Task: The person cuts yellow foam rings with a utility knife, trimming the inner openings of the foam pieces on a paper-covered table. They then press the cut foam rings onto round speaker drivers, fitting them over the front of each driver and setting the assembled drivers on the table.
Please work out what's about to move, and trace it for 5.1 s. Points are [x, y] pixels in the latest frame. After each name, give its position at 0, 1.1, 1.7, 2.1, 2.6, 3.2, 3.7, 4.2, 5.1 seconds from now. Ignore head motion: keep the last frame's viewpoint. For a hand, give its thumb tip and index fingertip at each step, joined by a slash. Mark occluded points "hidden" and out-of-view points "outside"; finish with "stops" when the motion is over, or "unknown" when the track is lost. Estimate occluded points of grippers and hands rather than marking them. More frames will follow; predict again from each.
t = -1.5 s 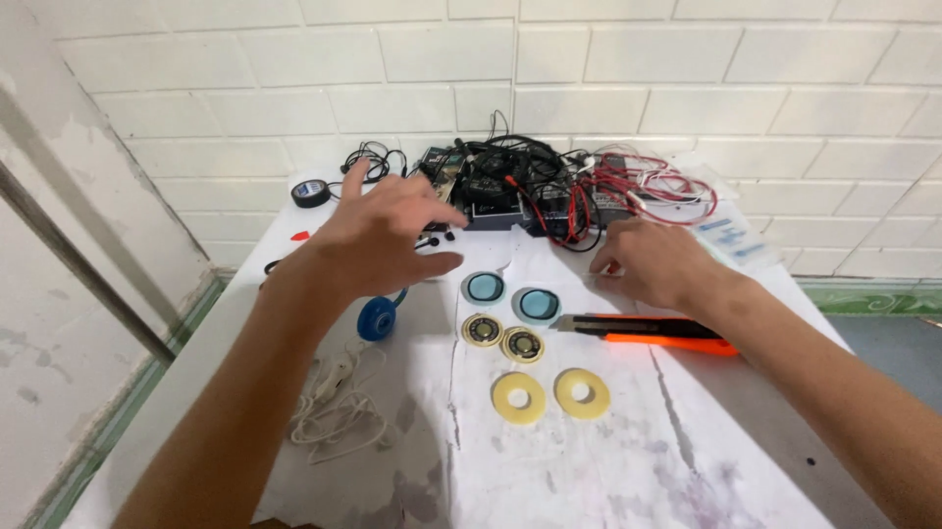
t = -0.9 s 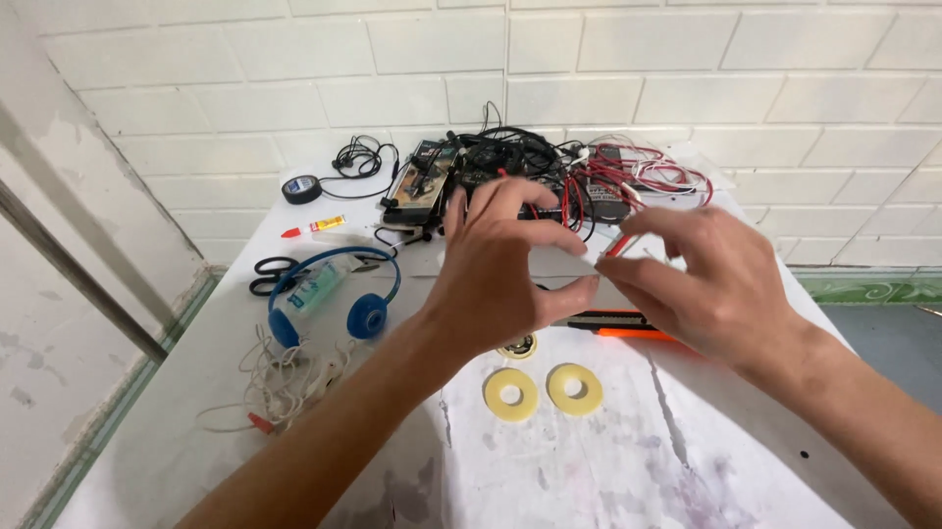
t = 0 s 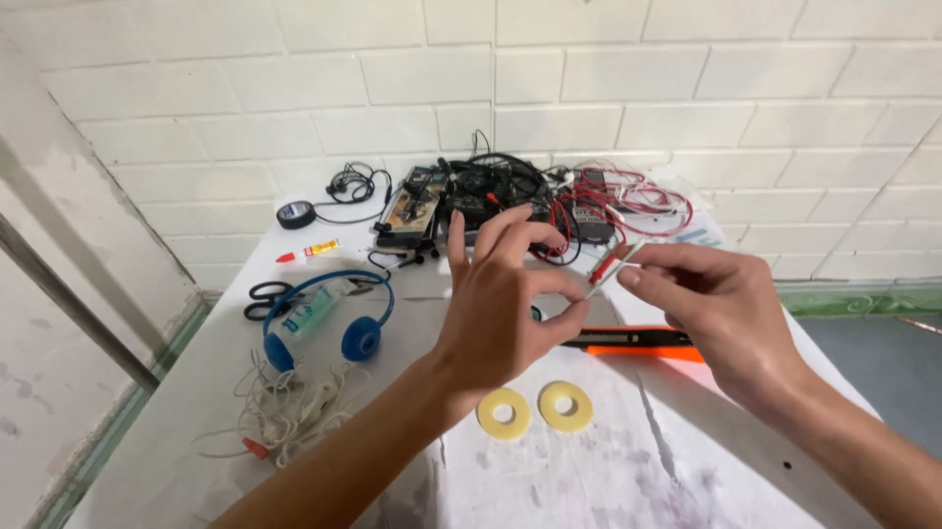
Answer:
cotton swab: [615, 269] [589, 350] [578, 361] [587, 343] [594, 369] [601, 356] [601, 361] [599, 373] [586, 378]
left hand: [580, 307]/[577, 307] [541, 454]/[547, 418] [550, 455]/[543, 419] [549, 460]/[543, 422] [545, 463]/[547, 424] [543, 466]/[542, 425] [540, 469]/[545, 423] [539, 472]/[551, 426] [545, 495]/[539, 435]
right hand: [633, 281]/[621, 266] [600, 376]/[582, 369] [582, 385]/[578, 383] [589, 366]/[584, 366] [605, 393]/[588, 388] [610, 391]/[593, 378] [616, 398]/[602, 397] [611, 403]/[594, 403] [603, 398]/[580, 396]

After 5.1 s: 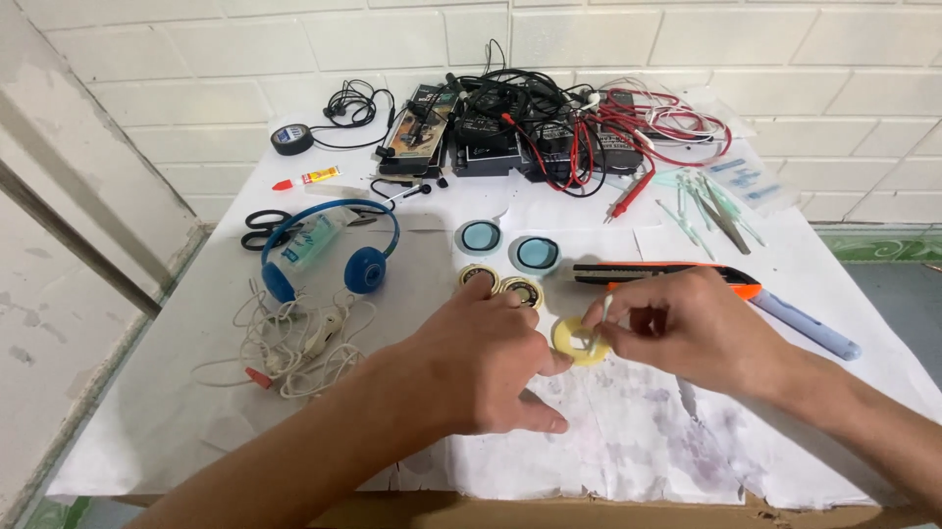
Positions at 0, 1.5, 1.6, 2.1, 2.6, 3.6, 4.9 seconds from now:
cotton swab: [602, 317] [597, 291] [587, 295] [590, 281] [595, 276] [616, 279] [641, 262]
yellow foam ring: [580, 339] [582, 336] [580, 337] [581, 330] [580, 330] [591, 315] [589, 309]
left hand: [555, 431]/[550, 373] [560, 422]/[572, 359] [544, 397]/[534, 349] [556, 394]/[559, 348] [567, 371]/[560, 348] [517, 288]/[546, 295] [518, 327]/[571, 323]
right hand: [618, 338]/[594, 335] [601, 319]/[578, 305] [590, 321]/[567, 308] [590, 307]/[588, 310] [598, 300]/[600, 304] [610, 298]/[617, 316] [636, 280]/[639, 304]

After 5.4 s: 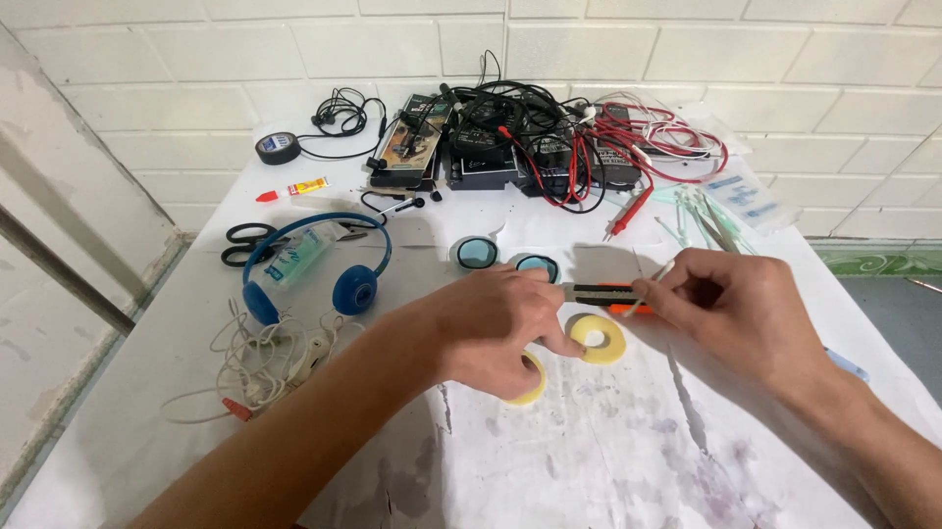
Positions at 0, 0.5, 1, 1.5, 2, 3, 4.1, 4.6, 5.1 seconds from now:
cotton swab: [649, 289] [651, 286] [645, 288] [626, 298] [608, 300] [598, 303] [613, 307] [631, 317] [584, 383]
yellow foam ring: [595, 338] [599, 340] [589, 344] [589, 342] [591, 342] [581, 345] [583, 346] [580, 347] [562, 344]
left hand: [520, 360]/[571, 355] [521, 359]/[574, 357] [513, 355]/[561, 359] [526, 367]/[582, 369] [527, 371]/[586, 371] [503, 355]/[556, 359] [503, 357]/[557, 362] [501, 363]/[561, 363] [450, 349]/[508, 357]
right hand: [638, 302]/[655, 325] [640, 299]/[652, 328] [632, 298]/[654, 329] [619, 313]/[621, 329] [604, 312]/[609, 322] [599, 321]/[584, 311] [616, 326]/[609, 317] [641, 347]/[632, 348] [584, 400]/[572, 395]

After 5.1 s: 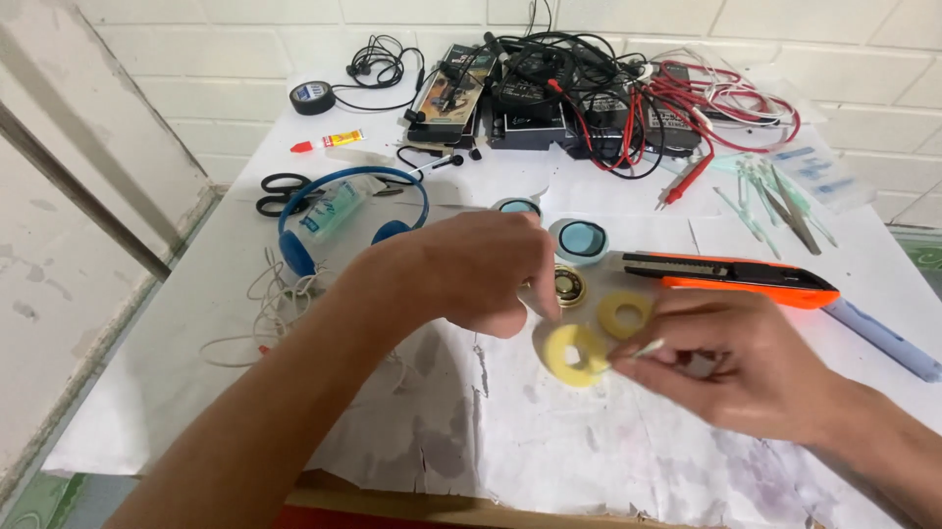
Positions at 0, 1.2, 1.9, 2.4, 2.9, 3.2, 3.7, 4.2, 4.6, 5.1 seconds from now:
cotton swab: [633, 356] [648, 345] [646, 325] [647, 323] [635, 325] [656, 311] [630, 342] [647, 327] [626, 367] [640, 376]
left hand: [491, 310]/[551, 323] [515, 346]/[577, 380] [510, 352]/[580, 383] [500, 339]/[576, 382] [501, 339]/[579, 384] [504, 344]/[578, 382] [505, 342]/[580, 385] [499, 343]/[577, 385] [537, 345]/[541, 343] [553, 345]/[565, 331]
right hand: [632, 373]/[619, 367] [646, 365]/[634, 355] [647, 338]/[635, 330] [634, 340]/[621, 332] [636, 345]/[620, 333] [653, 328]/[634, 317] [629, 355]/[620, 354] [648, 344]/[629, 331] [622, 383]/[610, 373] [632, 388]/[620, 381]

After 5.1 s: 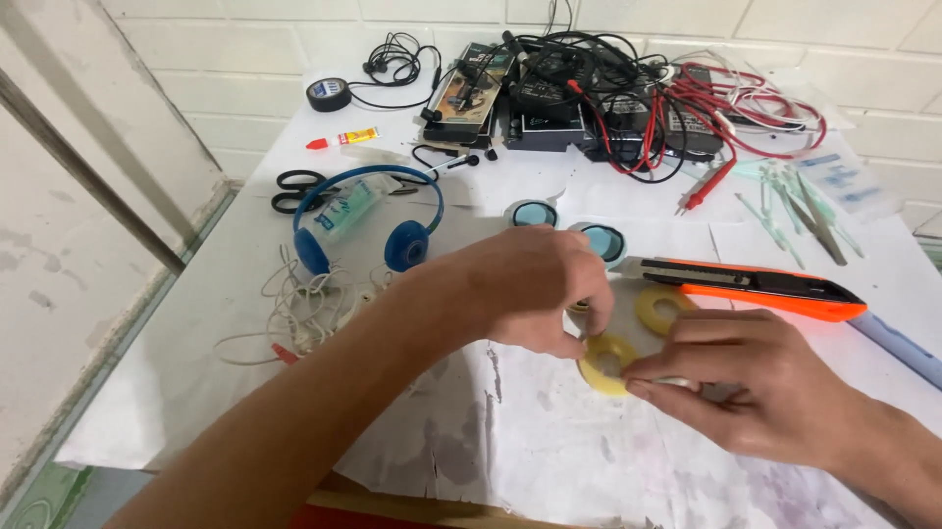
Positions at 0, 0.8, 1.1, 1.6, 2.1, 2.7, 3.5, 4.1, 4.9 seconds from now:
cotton swab: [658, 382] [650, 381] [659, 392] [670, 341] [679, 309] hidden hidden hidden hidden
yellow foam ring: [608, 364] [608, 367] [620, 394] [627, 371] [641, 339] [630, 347] [632, 343] [765, 337] [655, 391]
light blue round earphone shell with black ring: [531, 216] [531, 216] [531, 216] [531, 216] [531, 216] [531, 216] [531, 216] [642, 380] [629, 378]
left hand: [569, 348]/[581, 334] [571, 353]/[577, 339] [567, 349]/[578, 340] [550, 352]/[586, 365] [556, 354]/[603, 366] [548, 298]/[589, 288] [508, 238]/[517, 235] [592, 400]/[591, 398] [625, 385]/[586, 361]
right hand: [649, 394]/[637, 386] [646, 394]/[626, 391] [649, 410]/[641, 405] [665, 359]/[655, 354] [680, 330]/[662, 319] [724, 315]/[728, 332] [671, 374]/[643, 344] [803, 387]/[782, 357] [704, 362]/[687, 360]

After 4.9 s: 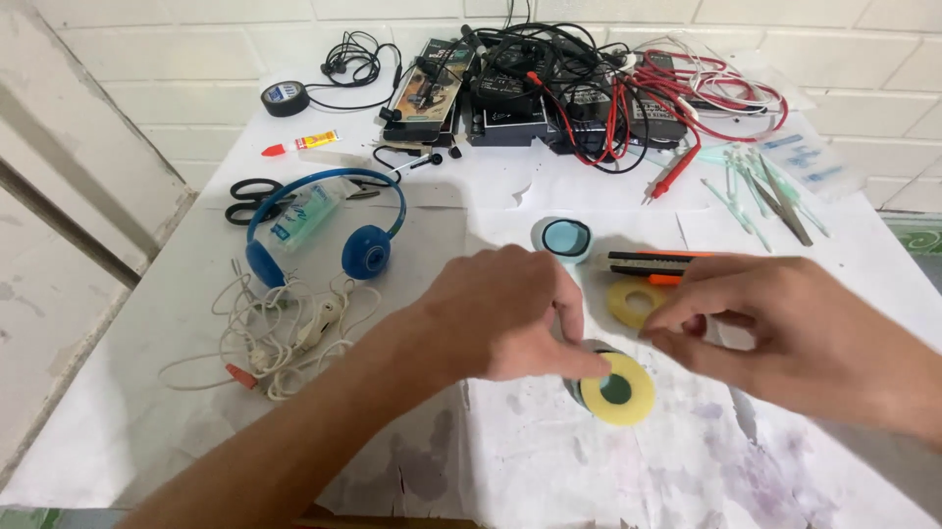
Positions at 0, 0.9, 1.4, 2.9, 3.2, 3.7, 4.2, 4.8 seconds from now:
yellow foam ring: [617, 388] [612, 381] [613, 360] [658, 341] [651, 340] [670, 364] [663, 319] [661, 319]
light blue round earphone shell with black ring: [595, 375] [612, 361] [611, 342] [651, 340] [641, 340] [662, 360] [658, 318] [654, 318]
left hand: [591, 382]/[553, 359] [600, 377]/[577, 356] [599, 357]/[574, 337] [646, 338]/[623, 323] [637, 330]/[609, 332] [659, 351]/[628, 345] [642, 308]/[618, 306] [643, 303]/[619, 305]
right hand: [672, 351]/[655, 350] [643, 373]/[637, 380] [638, 358]/[635, 373] [669, 354]/[657, 378] [709, 335]/[676, 342] [690, 359]/[677, 369] [701, 323]/[658, 332] [694, 336]/[676, 356]

